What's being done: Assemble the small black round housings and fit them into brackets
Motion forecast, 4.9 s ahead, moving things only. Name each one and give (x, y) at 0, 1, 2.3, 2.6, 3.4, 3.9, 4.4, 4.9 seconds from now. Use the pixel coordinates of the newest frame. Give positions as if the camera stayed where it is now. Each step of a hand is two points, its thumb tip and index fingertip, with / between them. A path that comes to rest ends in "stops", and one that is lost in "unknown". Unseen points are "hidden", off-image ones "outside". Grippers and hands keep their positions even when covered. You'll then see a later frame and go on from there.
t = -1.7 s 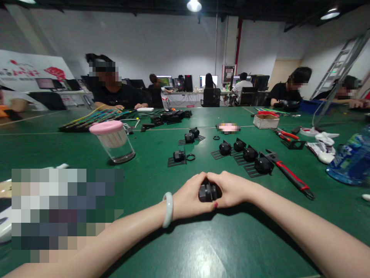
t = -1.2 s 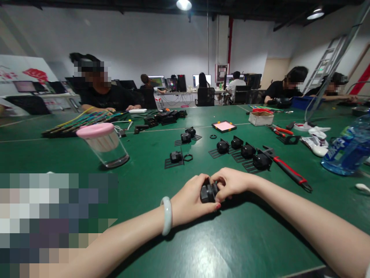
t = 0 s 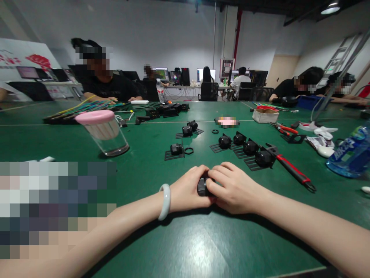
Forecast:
right hand: (213, 196)/(209, 188) (216, 196)/(205, 185) stops

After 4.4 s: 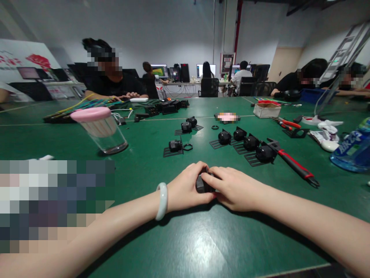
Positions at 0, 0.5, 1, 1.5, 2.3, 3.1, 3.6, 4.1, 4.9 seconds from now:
right hand: (216, 195)/(201, 179) (216, 195)/(202, 179) (216, 195)/(202, 179) (215, 193)/(208, 182) stops

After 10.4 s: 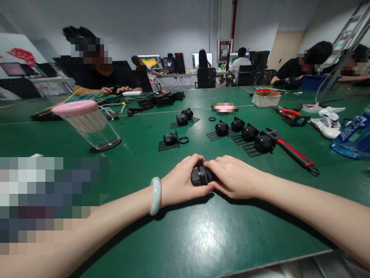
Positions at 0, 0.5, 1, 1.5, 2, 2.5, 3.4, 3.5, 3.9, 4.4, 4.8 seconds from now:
right hand: (211, 185)/(206, 171) (210, 182)/(206, 170) (214, 187)/(204, 171) (212, 186)/(207, 174) (212, 186)/(207, 174) (209, 182)/(207, 175) (214, 197)/(213, 194) (215, 195)/(214, 194) (214, 183)/(210, 183) (212, 177)/(206, 175) (218, 180)/(206, 171)

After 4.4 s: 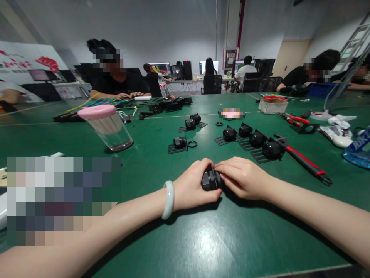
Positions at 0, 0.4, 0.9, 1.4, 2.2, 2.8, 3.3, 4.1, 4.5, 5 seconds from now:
right hand: (223, 180)/(217, 177) (229, 183)/(217, 173) (224, 187)/(219, 185) (223, 188)/(216, 181) (224, 188)/(216, 182) (224, 188)/(216, 181) (222, 190)/(215, 179) (228, 192)/(212, 175) (225, 189)/(215, 178) (223, 192)/(216, 179)

